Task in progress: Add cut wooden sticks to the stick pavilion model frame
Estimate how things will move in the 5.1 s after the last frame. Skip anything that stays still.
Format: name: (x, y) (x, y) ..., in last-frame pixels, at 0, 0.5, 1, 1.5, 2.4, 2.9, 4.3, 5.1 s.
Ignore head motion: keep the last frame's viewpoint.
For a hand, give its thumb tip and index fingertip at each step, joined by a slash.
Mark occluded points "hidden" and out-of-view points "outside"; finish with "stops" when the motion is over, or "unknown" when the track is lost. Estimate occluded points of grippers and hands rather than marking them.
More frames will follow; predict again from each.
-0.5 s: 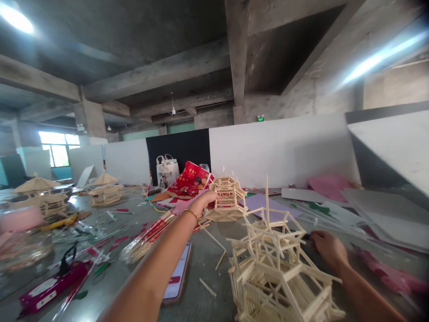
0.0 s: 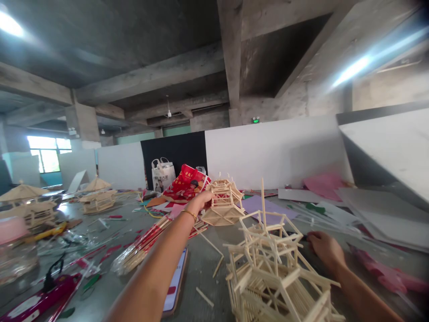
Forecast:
left hand: (220, 196)/(219, 198) (219, 196)/(218, 199) (219, 199)/(219, 201) (222, 205)/(221, 206) (223, 212)/(221, 212) (225, 209)/(223, 209) (222, 196)/(221, 197) (221, 204)/(220, 205)

